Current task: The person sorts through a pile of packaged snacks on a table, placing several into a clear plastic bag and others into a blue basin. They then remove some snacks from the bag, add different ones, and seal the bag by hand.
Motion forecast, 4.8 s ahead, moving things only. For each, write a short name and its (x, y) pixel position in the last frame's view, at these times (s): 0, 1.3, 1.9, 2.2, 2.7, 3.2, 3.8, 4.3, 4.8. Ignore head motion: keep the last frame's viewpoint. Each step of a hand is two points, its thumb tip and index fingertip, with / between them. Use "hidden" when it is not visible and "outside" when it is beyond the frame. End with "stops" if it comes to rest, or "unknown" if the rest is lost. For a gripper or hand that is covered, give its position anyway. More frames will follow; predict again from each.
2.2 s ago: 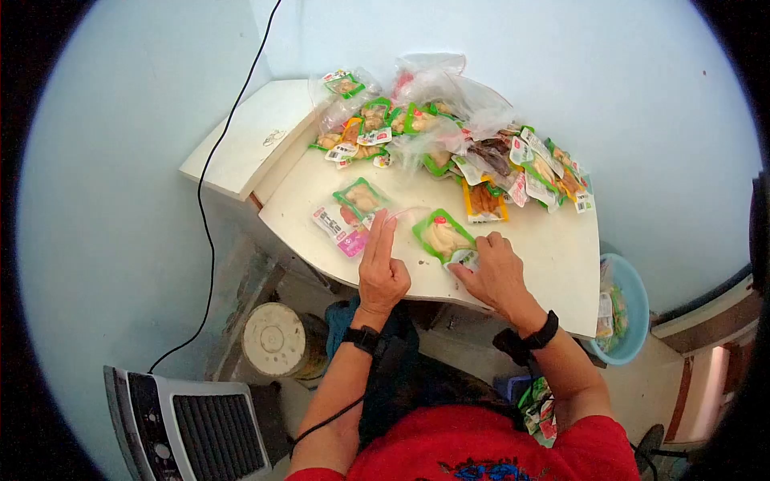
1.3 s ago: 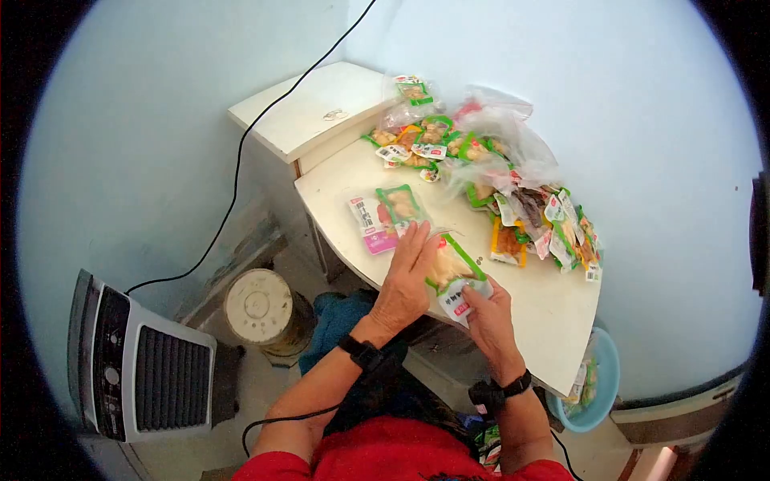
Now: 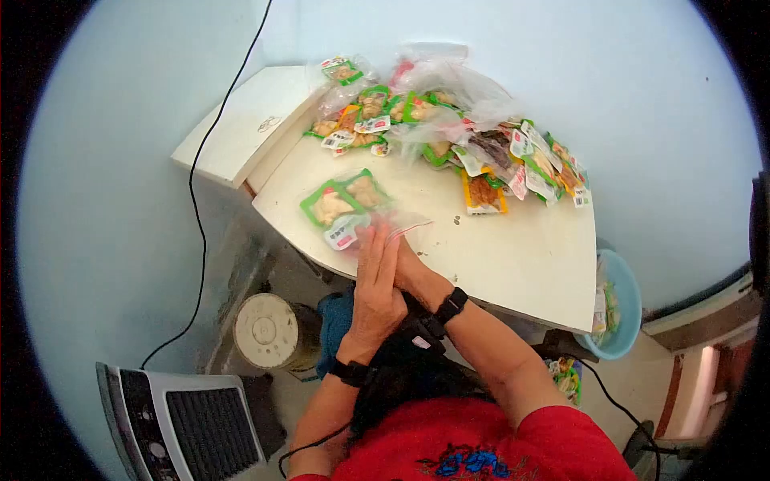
yellow packet of brown meat: (484, 192) (479, 242) (478, 251) (479, 259) (491, 254) (438, 270) (378, 216) (369, 201) (370, 205)
left hand: (388, 277)/(397, 233) (390, 269)/(404, 243) (406, 265)/(416, 241) (403, 269)/(413, 249) (388, 269)/(399, 246) (387, 274)/(403, 236) (392, 274)/(400, 234) (397, 278)/(405, 236) (398, 277)/(408, 241)
right hand: (364, 247)/(361, 228) (491, 256)/(505, 242) (495, 233)/(495, 239) (493, 260)/(490, 256) (511, 263)/(504, 252) (460, 265)/(446, 258) (404, 232)/(391, 221) (407, 210)/(385, 204) (387, 214)/(389, 211)

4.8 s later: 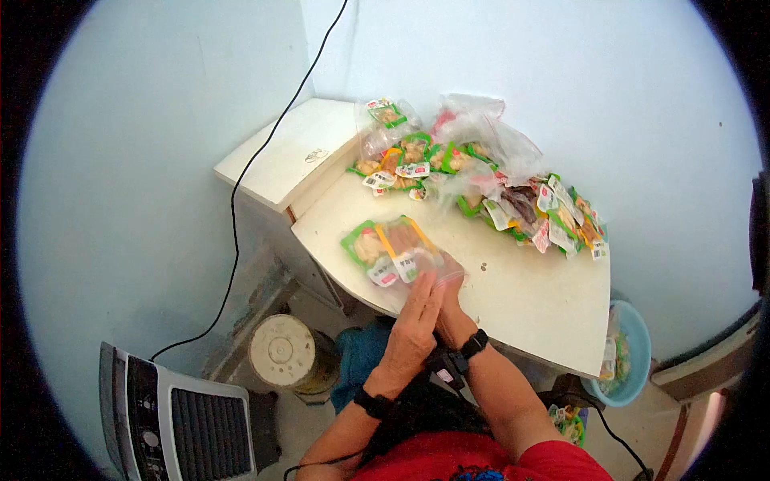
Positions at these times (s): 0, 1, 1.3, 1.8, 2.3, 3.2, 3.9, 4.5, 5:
clear zip bag with snack packets: (401, 254) (405, 255) (404, 254) (403, 252) (403, 253) (411, 256) (423, 242) (508, 280) (508, 280)
left hand: (427, 314)/(441, 283) (417, 315)/(437, 287) (421, 316)/(443, 288) (370, 265)/(359, 240) (373, 268)/(363, 244) (414, 312)/(420, 301) (389, 256)/(386, 247) (427, 224)/(439, 225) (486, 255)/(470, 224)
right hand: (421, 256)/(422, 254) (425, 271)/(418, 261) (423, 270)/(422, 249) (432, 264)/(430, 244) (424, 254)/(432, 241) (490, 276)/(475, 254) (481, 243)/(481, 238) (586, 232)/(573, 239) (570, 237)/(561, 244)

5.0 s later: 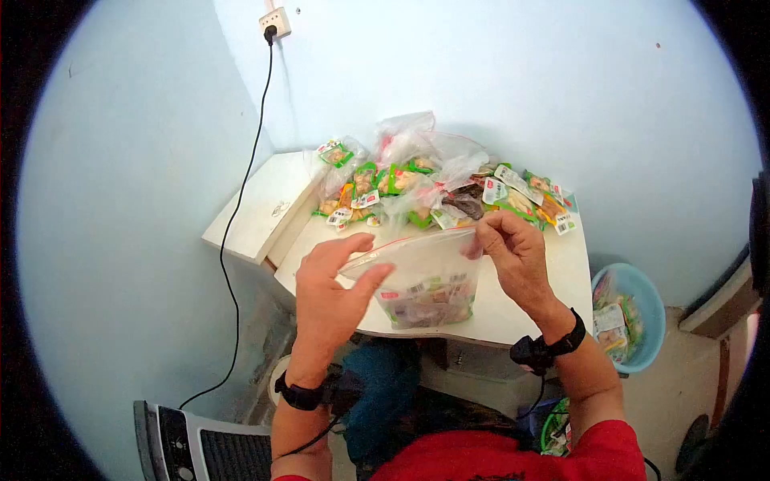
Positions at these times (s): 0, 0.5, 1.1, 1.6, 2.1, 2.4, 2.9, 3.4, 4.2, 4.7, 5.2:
clear zip bag with snack packets: (425, 281) (442, 284) (440, 297) (417, 291) (452, 295) (436, 294) (433, 312) (434, 292) (512, 283) (644, 282) (641, 300)
left hand: (385, 266)/(368, 243) (426, 253)/(419, 247) (426, 260)/(421, 260) (350, 265)/(341, 263) (424, 279)/(420, 277) (414, 265)/(406, 267) (420, 293)/(419, 291) (381, 274)/(410, 284) (493, 303)/(495, 292) (503, 301)/(502, 287) (507, 305)/(505, 292)
right hand: (478, 227)/(474, 236) (485, 232)/(479, 240) (451, 250)/(448, 253) (457, 242)/(454, 249) (451, 293)/(453, 245) (448, 334)/(441, 314) (448, 331)/(466, 277) (452, 311)/(459, 292) (541, 305)/(546, 279) (662, 297)/(659, 290) (656, 303)/(653, 307)

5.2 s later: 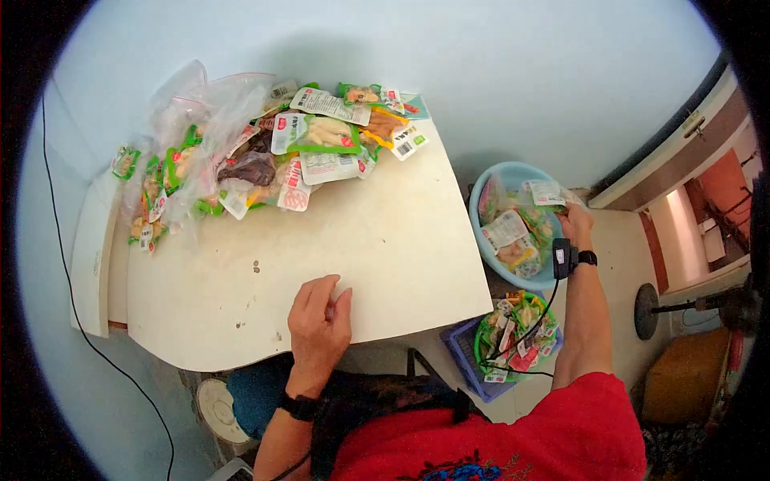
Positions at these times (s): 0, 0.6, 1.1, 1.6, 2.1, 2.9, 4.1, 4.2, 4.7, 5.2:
clear zip bag with snack packets: (541, 200) (509, 195) (513, 202) (508, 203) (508, 188) (508, 195) stops
empty clear zip bag: (200, 180) (200, 180) (200, 180) (200, 180) (200, 180) (200, 180) (200, 180) (200, 180) (195, 186) (207, 256)
left hand: (345, 293)/(335, 279) (342, 293)/(334, 279) (343, 293)/(336, 281) (341, 293)/(334, 280) (341, 292)/(334, 279) (340, 293)/(334, 281) (218, 298)/(218, 293) (209, 298)/(211, 294) (207, 296)/(197, 284) (163, 311)/(168, 290)
right hand: (562, 201)/(560, 205) (509, 184)/(511, 176) (529, 205)/(531, 200) (526, 188)/(518, 195) (501, 178)/(509, 178) (526, 186)/(527, 185) (256, 240)/(251, 218) (219, 244)/(218, 218) (196, 187)/(195, 177) (180, 250)/(188, 248)

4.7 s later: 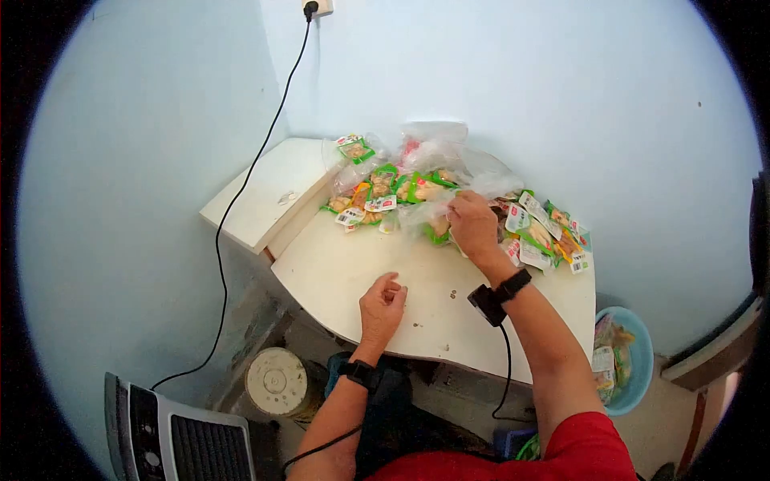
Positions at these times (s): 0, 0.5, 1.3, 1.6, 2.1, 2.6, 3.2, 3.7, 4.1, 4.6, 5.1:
empty clear zip bag: (431, 212) (424, 264) (412, 295) (401, 309) (398, 295) (399, 301) (397, 294) (382, 283) (381, 276) (379, 279) (384, 274)
left hand: (404, 290)/(397, 278) (365, 276)/(369, 265) (358, 297)/(360, 288) (347, 282)/(355, 289) (349, 294)/(344, 291) (421, 313)/(408, 299) (443, 311)/(437, 314) (414, 293)/(411, 300) (409, 290)/(406, 294) (425, 305)/(418, 292) (418, 302)/(418, 281)
right hand: (449, 215)/(453, 209) (452, 248)/(453, 251) (469, 250)/(463, 256) (454, 264)/(450, 270) (456, 264)/(453, 272) (448, 269)/(451, 278) (447, 267)/(448, 270) (433, 289)/(436, 272) (432, 289)/(438, 269) (430, 300)/(418, 264) (428, 299)/(419, 262)

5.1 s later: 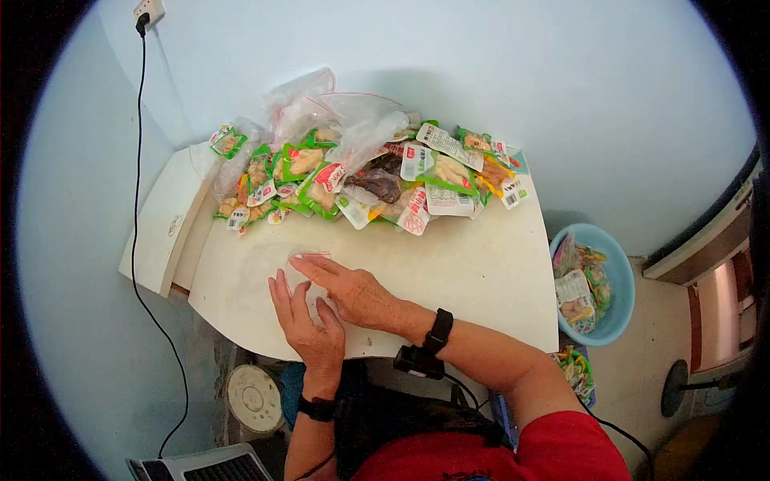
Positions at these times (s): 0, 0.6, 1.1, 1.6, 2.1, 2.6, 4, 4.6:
empty clear zip bag: (279, 277) (274, 270) (267, 273) (257, 281) (251, 281) (245, 281) (250, 276) (251, 275)
clear packet of dark duck leg: (374, 183) (374, 183) (374, 183) (370, 180) (380, 279) (415, 266) (435, 291) (435, 291)
small green snack packet: hidden hidden hidden hidden hidden hidden (389, 195) (388, 171)
left hand: (315, 303)/(305, 281) (305, 310)/(288, 267) (310, 306)/(292, 269) (307, 306)/(284, 271) unknown
right hand: (327, 295)/(296, 260) (333, 275)/(318, 260) (361, 240)/(348, 227) (399, 208)/(378, 177) (423, 282)/(392, 265) (425, 273)/(426, 258) (403, 196)/(396, 180) (385, 178)/(396, 161)

